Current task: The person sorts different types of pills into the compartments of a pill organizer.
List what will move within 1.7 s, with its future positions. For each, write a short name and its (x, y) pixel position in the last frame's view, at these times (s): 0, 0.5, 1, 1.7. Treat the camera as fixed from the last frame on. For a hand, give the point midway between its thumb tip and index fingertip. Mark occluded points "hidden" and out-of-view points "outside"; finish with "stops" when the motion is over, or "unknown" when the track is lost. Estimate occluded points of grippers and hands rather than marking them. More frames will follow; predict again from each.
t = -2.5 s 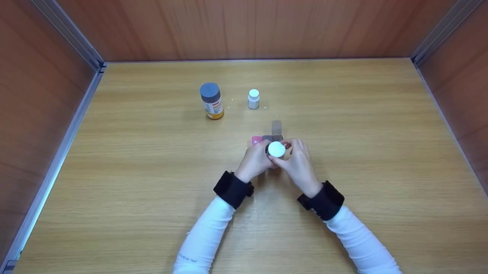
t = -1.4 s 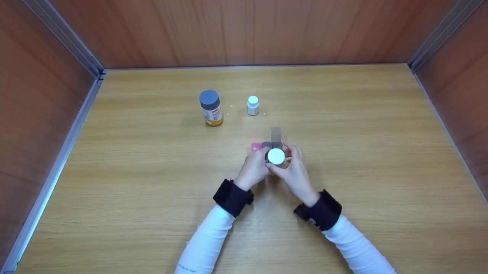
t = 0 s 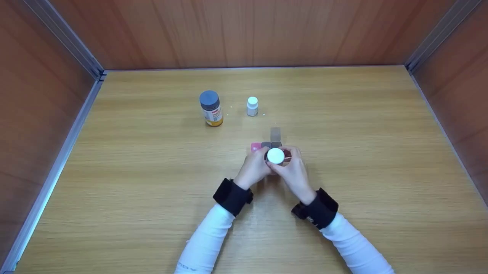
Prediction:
white bottle cap: (275, 156) (279, 151) (322, 140) (333, 139)
right hand: (271, 156) (277, 152) (315, 140) (327, 141)

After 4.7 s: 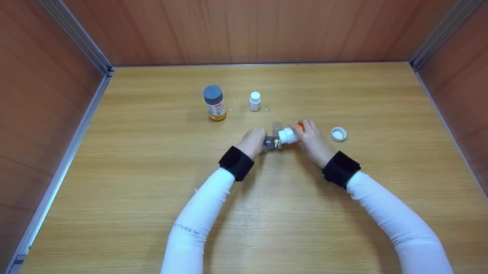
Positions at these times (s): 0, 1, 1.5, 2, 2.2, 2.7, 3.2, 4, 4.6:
white pill bottle with orange label: (291, 135) (289, 136) (288, 136) (294, 135) (297, 135) (282, 155) (278, 157) stops
white bottle cap: (339, 134) (339, 134) (339, 134) (339, 134) (339, 134) (339, 134) (339, 134) (335, 133) (313, 135)
left hand: (261, 145) (260, 145) (260, 146) (261, 146) (261, 146) (262, 144) (272, 155) (277, 158) (277, 158)
right hand: (292, 134) (290, 133) (290, 133) (294, 136) (294, 138) (278, 154) (276, 157) (327, 133) (308, 136)

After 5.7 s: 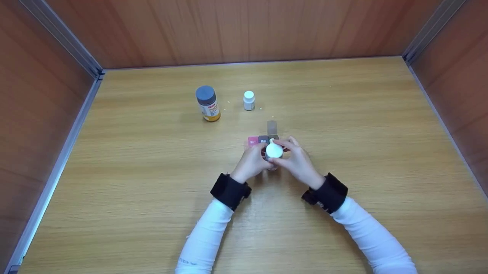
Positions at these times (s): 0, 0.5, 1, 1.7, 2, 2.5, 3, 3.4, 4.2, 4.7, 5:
white pill bottle with orange label: (273, 159) (273, 159) (273, 159) (272, 160) (273, 159) (273, 159) (272, 159) (272, 159) (274, 158) (338, 105) (353, 105)
white bottle cap: (274, 151) (274, 150) (275, 151) (275, 151) (275, 151) (275, 151) (274, 151) (274, 151) (277, 150) (343, 95) (361, 95)
left hand: (272, 157) (272, 157) (271, 157) (271, 157) (271, 155) (272, 157) (271, 155) (272, 157) (273, 156) (257, 143) (249, 140)
right hand: (268, 151) (271, 147) (272, 151) (268, 148) (270, 150) (267, 151) (269, 150) (270, 153) (273, 149) (336, 97) (355, 95)

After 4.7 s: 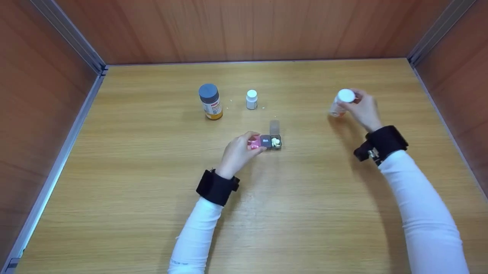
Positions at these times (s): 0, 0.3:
white pill bottle with orange label: (341, 106) (356, 107)
white bottle cap: (346, 96) (364, 97)
right hand: (339, 97) (358, 96)

